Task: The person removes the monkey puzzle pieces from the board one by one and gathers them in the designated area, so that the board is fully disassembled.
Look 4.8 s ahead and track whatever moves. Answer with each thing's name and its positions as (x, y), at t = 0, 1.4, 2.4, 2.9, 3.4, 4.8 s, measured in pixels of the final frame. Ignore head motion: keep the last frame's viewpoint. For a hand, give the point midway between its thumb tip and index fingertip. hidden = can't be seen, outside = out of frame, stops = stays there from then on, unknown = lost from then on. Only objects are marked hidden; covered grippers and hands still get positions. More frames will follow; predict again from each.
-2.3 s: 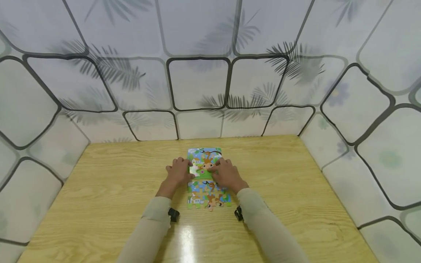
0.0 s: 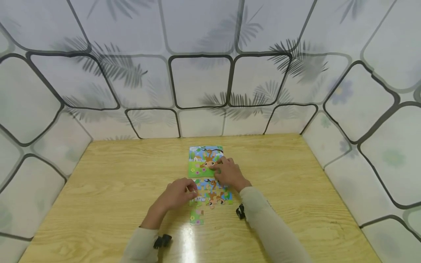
green grass puzzle piece: (207, 173) (210, 173) (208, 173) (210, 192) (213, 213) (213, 219)
left hand: (197, 193) (202, 171) (203, 168) (206, 189) (210, 209) (208, 170)
right hand: (212, 170) (217, 168) (217, 169) (217, 168) (217, 168) (221, 166)

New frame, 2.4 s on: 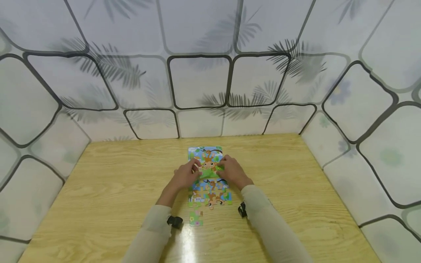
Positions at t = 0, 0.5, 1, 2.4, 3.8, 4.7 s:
green grass puzzle piece: (207, 174) (209, 193) (212, 214) (213, 219) stops
green corner puzzle piece: (219, 169) (219, 169) (219, 169) (219, 169) (218, 168) (223, 191)
left hand: (202, 169) (206, 189) (209, 209) (208, 171) (212, 165) (220, 187)

